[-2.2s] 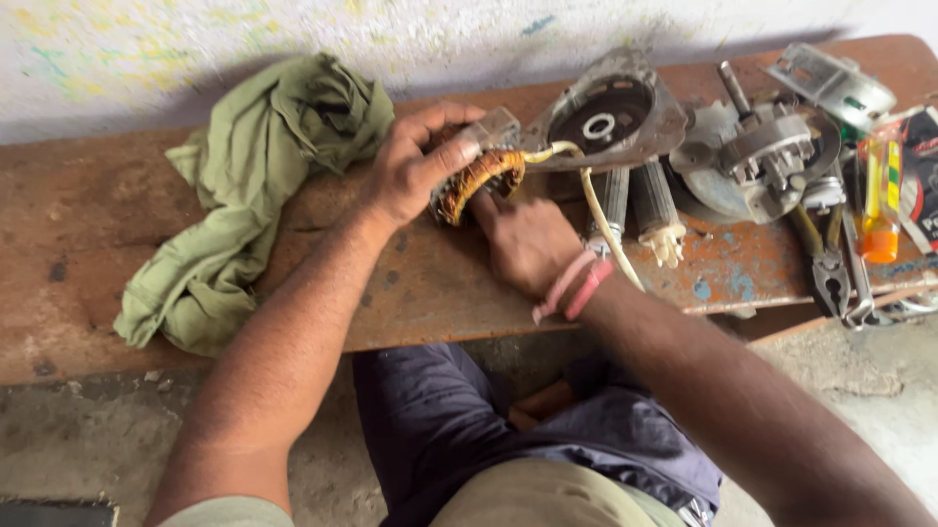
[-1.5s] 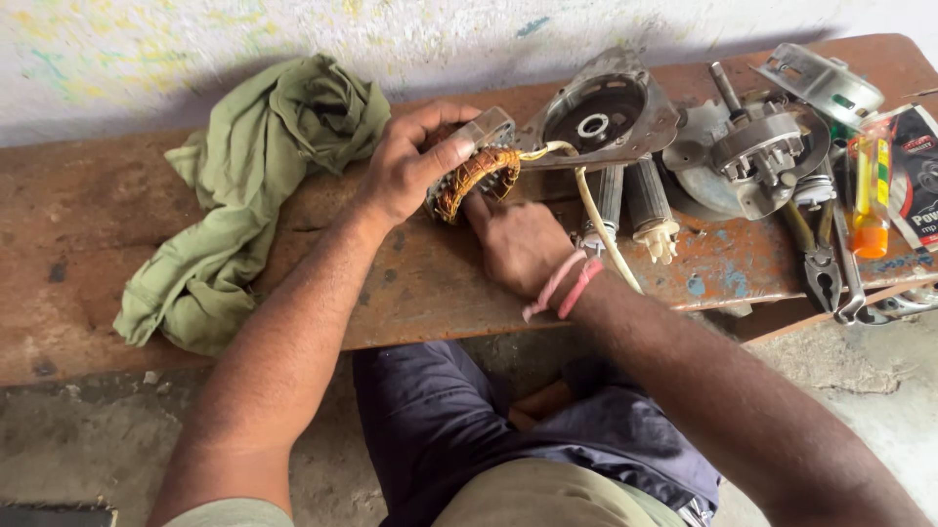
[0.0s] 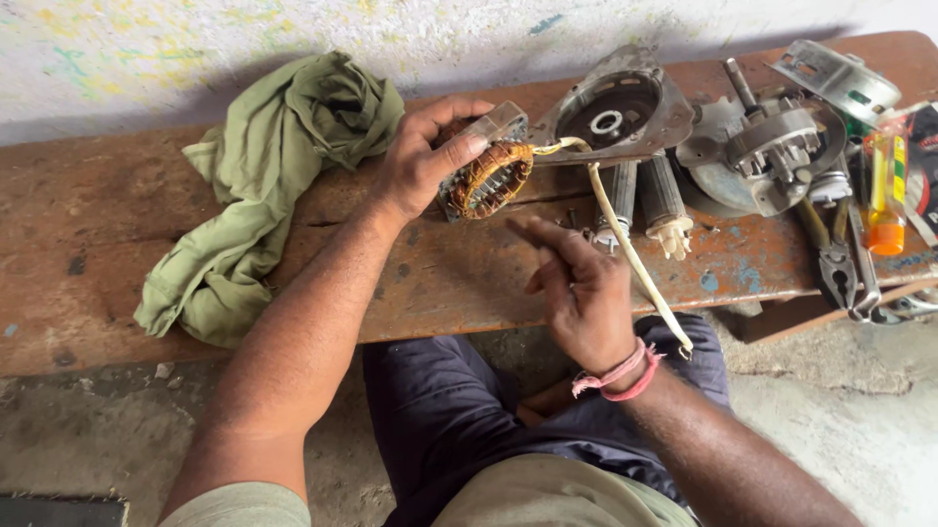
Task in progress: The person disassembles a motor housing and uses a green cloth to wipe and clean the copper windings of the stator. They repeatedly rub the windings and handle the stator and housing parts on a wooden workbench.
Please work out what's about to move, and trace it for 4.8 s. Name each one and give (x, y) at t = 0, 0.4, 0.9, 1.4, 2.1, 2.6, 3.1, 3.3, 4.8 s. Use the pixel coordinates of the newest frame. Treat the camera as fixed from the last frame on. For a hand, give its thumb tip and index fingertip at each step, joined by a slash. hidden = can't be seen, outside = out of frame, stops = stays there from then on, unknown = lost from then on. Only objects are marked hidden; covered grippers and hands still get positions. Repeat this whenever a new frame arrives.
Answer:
right hand: (548, 258)/(534, 229) (522, 215)/(529, 209) (510, 232)/(493, 195) (513, 231)/(488, 188) (505, 234)/(486, 197) (505, 232)/(487, 200) (499, 232)/(478, 192) (499, 234)/(483, 200) (503, 237)/(488, 208)

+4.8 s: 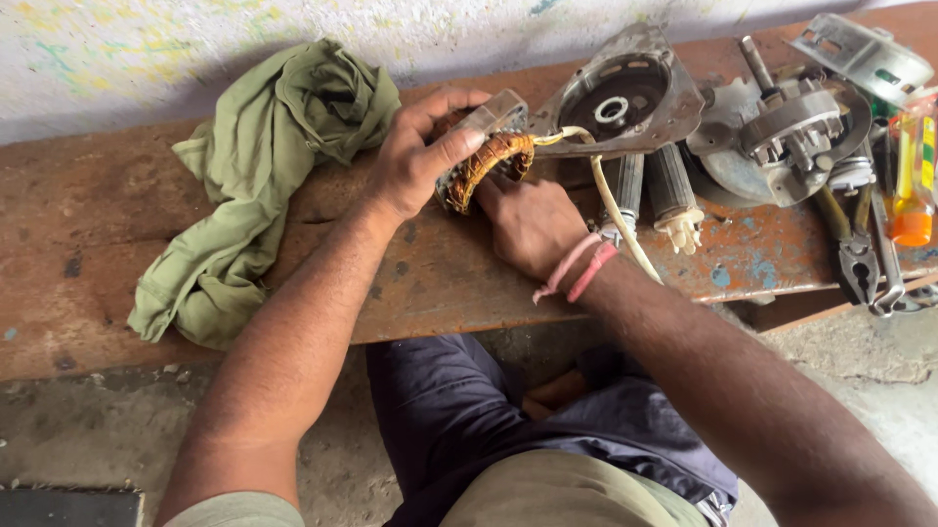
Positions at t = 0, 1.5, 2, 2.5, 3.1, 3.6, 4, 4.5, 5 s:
right hand: (506, 228)/(490, 199) (502, 225)/(480, 182) (507, 227)/(496, 199) (513, 220)/(490, 179) (518, 230)/(489, 180) (516, 218)/(498, 183) (520, 220)/(495, 180) (511, 224)/(488, 186) (510, 222)/(493, 176)

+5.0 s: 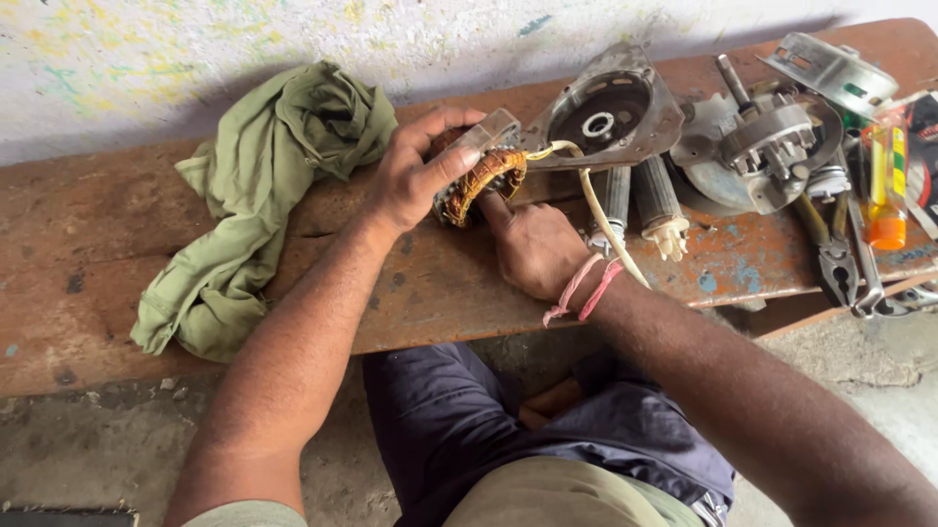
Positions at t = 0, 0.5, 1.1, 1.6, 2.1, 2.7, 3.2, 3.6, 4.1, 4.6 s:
left hand: (470, 158)/(482, 122) (467, 157)/(479, 121) (464, 155)/(476, 121) (471, 157)/(484, 120) (473, 158)/(486, 121) (469, 156)/(483, 121) (470, 158)/(483, 123) (472, 157)/(487, 119) (474, 160)/(487, 117) (471, 205)/(475, 95)
right hand: (504, 233)/(487, 189) (497, 228)/(484, 196) (491, 226)/(481, 197) (499, 230)/(484, 195) (499, 227)/(486, 198) (497, 228)/(489, 206) (502, 231)/(488, 195) (501, 225)/(481, 181) (504, 227)/(486, 187) (528, 293)/(496, 253)

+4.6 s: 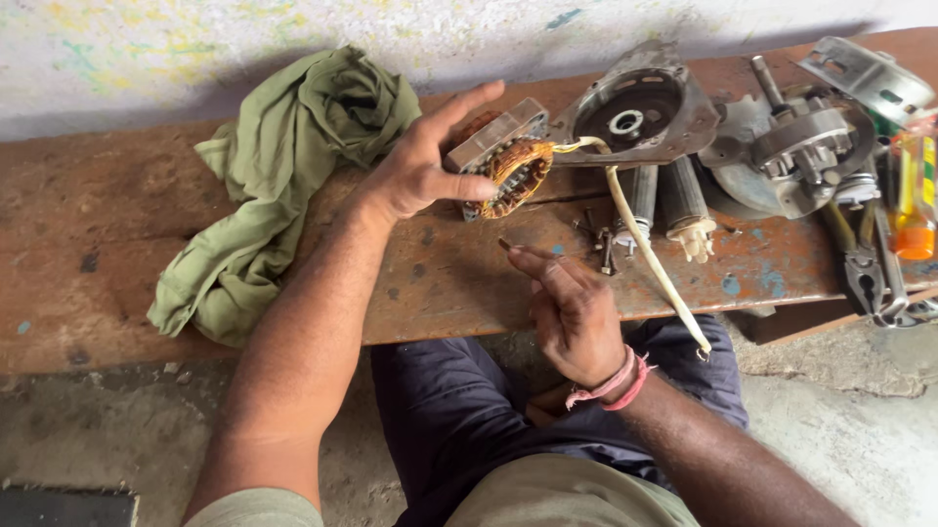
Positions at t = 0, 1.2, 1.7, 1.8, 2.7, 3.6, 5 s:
metal motor housing cover: (632, 110) (674, 94) (652, 62) (637, 48) (627, 111) (655, 122) (701, 82)
small green sandpaper strip: (506, 244) (533, 281) stops
left hand: (491, 199)/(497, 88) (709, 140)/(635, 119) (656, 83)/(626, 93) (649, 61)/(621, 82) (684, 152)/(641, 161) (633, 130)/(632, 114) (481, 112)/(466, 110)
right hand: (543, 290)/(512, 249) (615, 246)/(630, 225) (621, 210)/(630, 190) (619, 203)/(628, 178) (657, 184)/(672, 158) (696, 97)/(715, 114) (777, 20)/outside

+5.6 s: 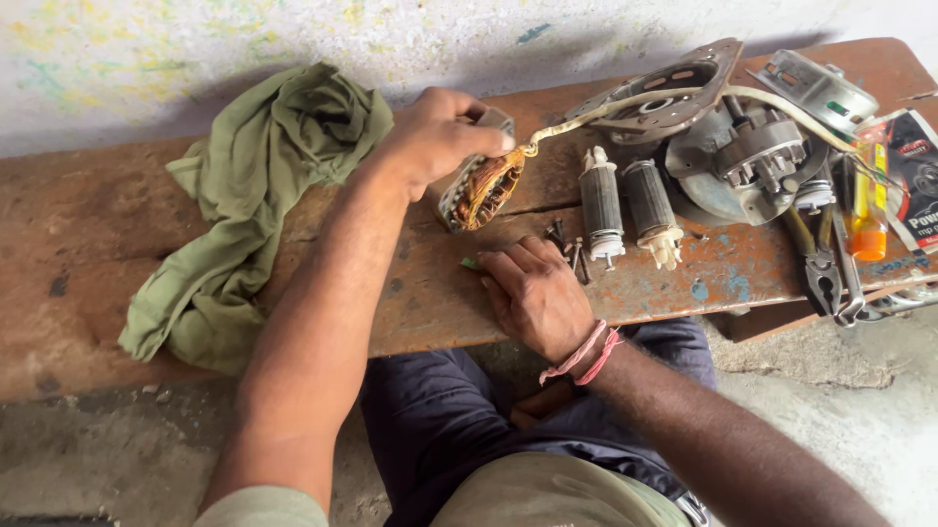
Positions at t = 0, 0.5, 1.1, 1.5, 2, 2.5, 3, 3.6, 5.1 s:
stator with copper windings: (479, 174) (492, 152) (502, 143) (504, 146) stops
small green sandpaper strip: (472, 263) (506, 226) hidden hidden hidden hidden hidden hidden hidden
left hand: (506, 147)/(496, 131) (487, 142)/(502, 100) (525, 122)/(524, 90) (521, 127)/(524, 101) (518, 127)/(519, 100) (516, 130)/(521, 103) (515, 129)/(519, 105) (517, 128)/(522, 100) (523, 123)/(520, 100)
right hand: (486, 285)/(483, 268) (527, 249)/(526, 238) (527, 222)/(504, 180) (516, 217)/(498, 190) (512, 219)/(496, 196) (515, 227)/(499, 193) (514, 231)/(497, 194) (514, 231)/(495, 188) (514, 229)/(497, 180)

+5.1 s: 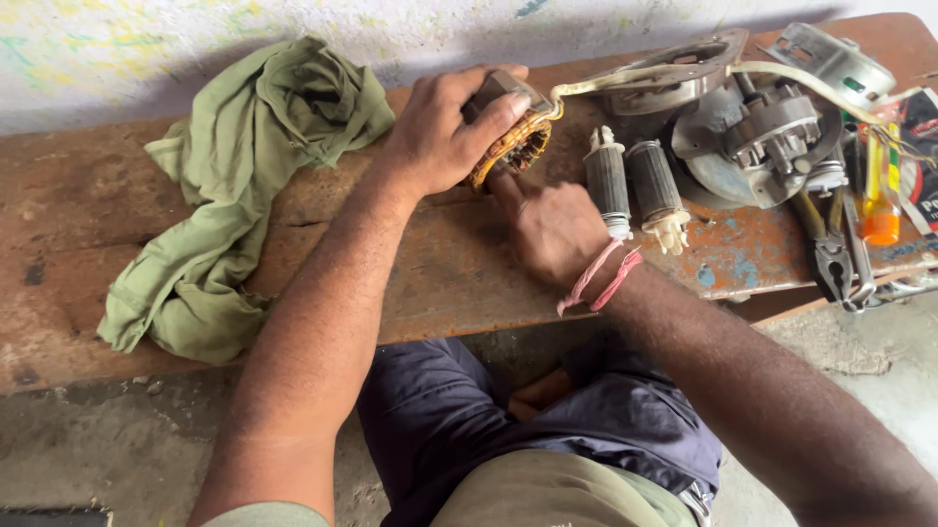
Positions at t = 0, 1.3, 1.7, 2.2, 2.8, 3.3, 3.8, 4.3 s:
small green sandpaper strip: hidden hidden hidden hidden hidden (528, 212) (498, 257) hidden
left hand: (522, 102)/(519, 79) (517, 98)/(515, 77) (516, 97)/(514, 73) (514, 96)/(513, 68) (513, 103)/(513, 74) (509, 111)/(513, 78) (496, 111)/(492, 84) (493, 97)/(491, 75)
right hand: (512, 214)/(494, 163) (510, 210)/(500, 169) (514, 206)/(503, 167) (513, 213)/(493, 162) (513, 209)/(490, 160) (565, 226)/(542, 203) (512, 273)/(516, 257) (507, 183)/(491, 169)

